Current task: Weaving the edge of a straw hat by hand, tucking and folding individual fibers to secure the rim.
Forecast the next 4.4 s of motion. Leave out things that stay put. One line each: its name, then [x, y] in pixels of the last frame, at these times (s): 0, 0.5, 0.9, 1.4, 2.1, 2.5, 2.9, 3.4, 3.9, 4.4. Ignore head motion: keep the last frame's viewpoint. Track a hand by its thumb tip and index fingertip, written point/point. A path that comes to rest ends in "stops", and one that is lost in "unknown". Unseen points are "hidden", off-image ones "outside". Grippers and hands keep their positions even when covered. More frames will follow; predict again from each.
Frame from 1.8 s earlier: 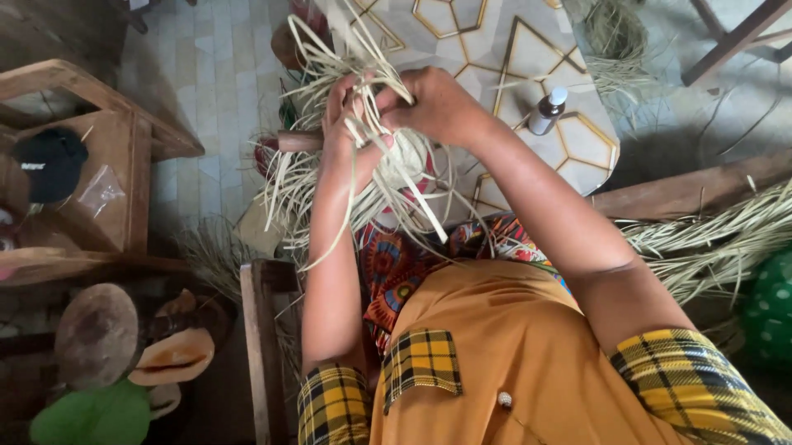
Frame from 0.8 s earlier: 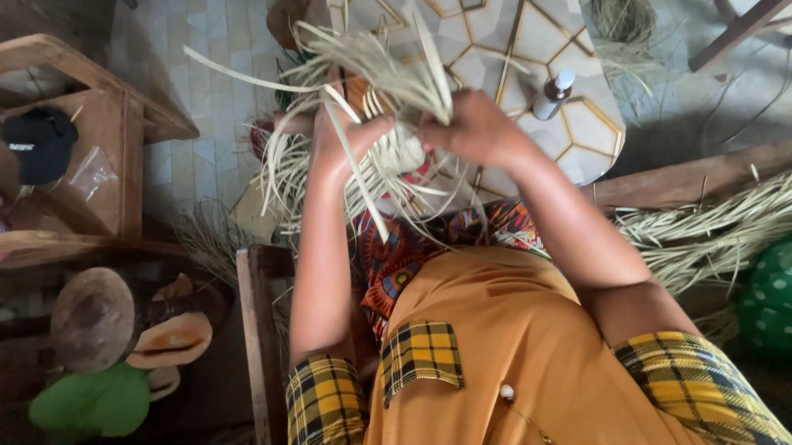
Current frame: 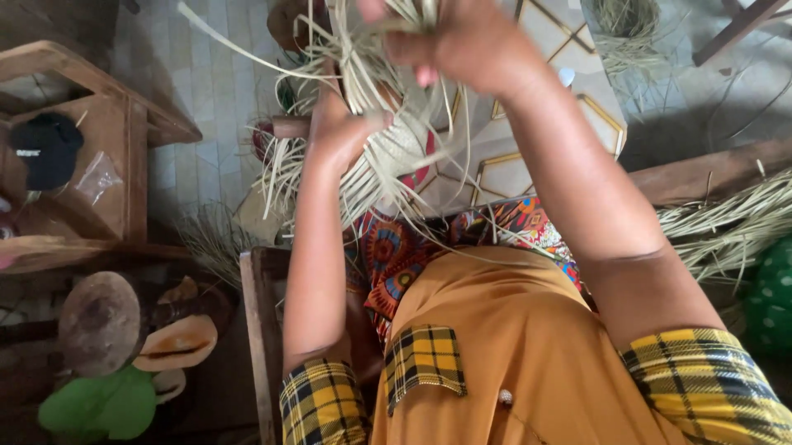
left hand: [391, 119]/[330, 45] [389, 125]/[355, 27] [401, 114]/[370, 34] [402, 119]/[345, 51] [398, 116]/[344, 39] [403, 120]/[357, 34] [400, 114]/[348, 12] [396, 110]/[348, 6] [406, 99]/[350, 4] [393, 105]/[366, 8]
right hand: [385, 46]/[378, 24] [382, 100]/[380, 102] [408, 129]/[407, 143] [412, 154]/[438, 156] [417, 127]/[438, 135] [412, 100]/[418, 127] [397, 61]/[371, 20] [398, 87]/[395, 96] [441, 104]/[441, 96] [404, 79]/[401, 92]

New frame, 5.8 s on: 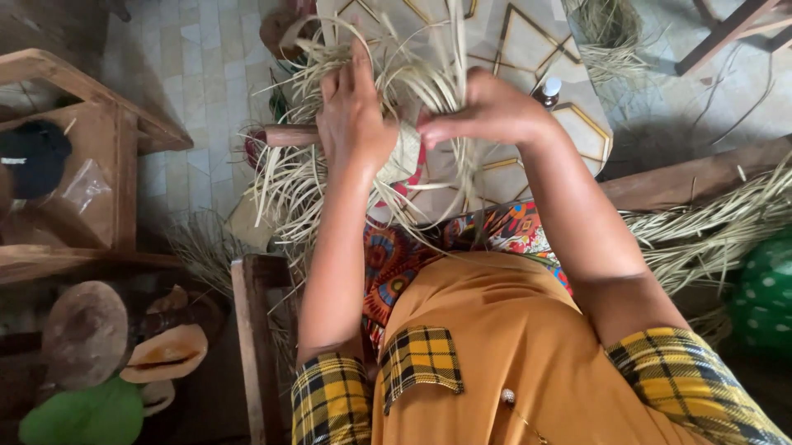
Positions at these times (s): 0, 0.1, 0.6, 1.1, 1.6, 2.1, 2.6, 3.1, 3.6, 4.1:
partly woven straw hat with loose fibers: [387, 145] [390, 145] [381, 138] [379, 131] [359, 149] [359, 152] [365, 143] [375, 139] [377, 136] [408, 129]
left hand: [399, 109]/[352, 32] [406, 105]/[354, 24] outside [396, 137]/[394, 115] [357, 175]/[336, 176] [299, 202]/[299, 198] [243, 227]/[243, 214] [348, 163]/[339, 172] [417, 142]/[398, 103] [414, 144]/[422, 110]
right hand: [423, 140]/[430, 138] [514, 81]/[427, 111] [468, 158]/[421, 218] [477, 142]/[477, 159] [355, 161]/[351, 159] [342, 162]/[341, 156] [380, 86]/[365, 78] [401, 73]/[385, 77] [385, 79]/[387, 79] [382, 312]/[325, 270]

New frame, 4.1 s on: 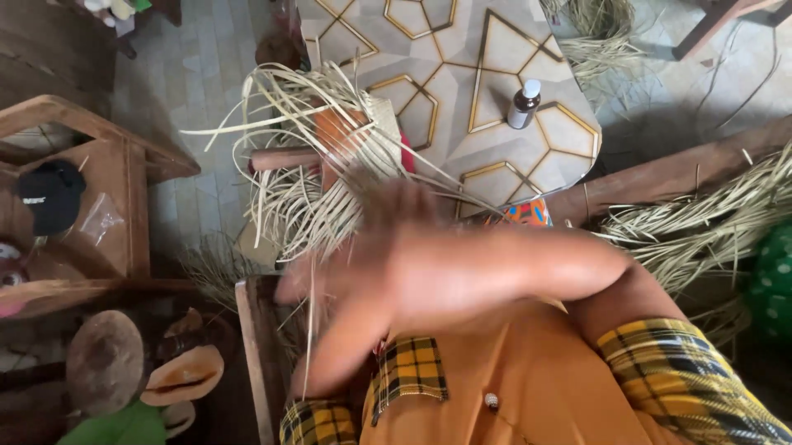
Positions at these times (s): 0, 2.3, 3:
partly woven straw hat with loose fibers: [365, 151] [346, 172] [346, 175]
left hand: [380, 161]/[381, 130] [136, 130]/[191, 100] [316, 177]/[315, 179]
right hand: [346, 334]/[292, 295] [368, 129]/[365, 133] [352, 157]/[351, 157]

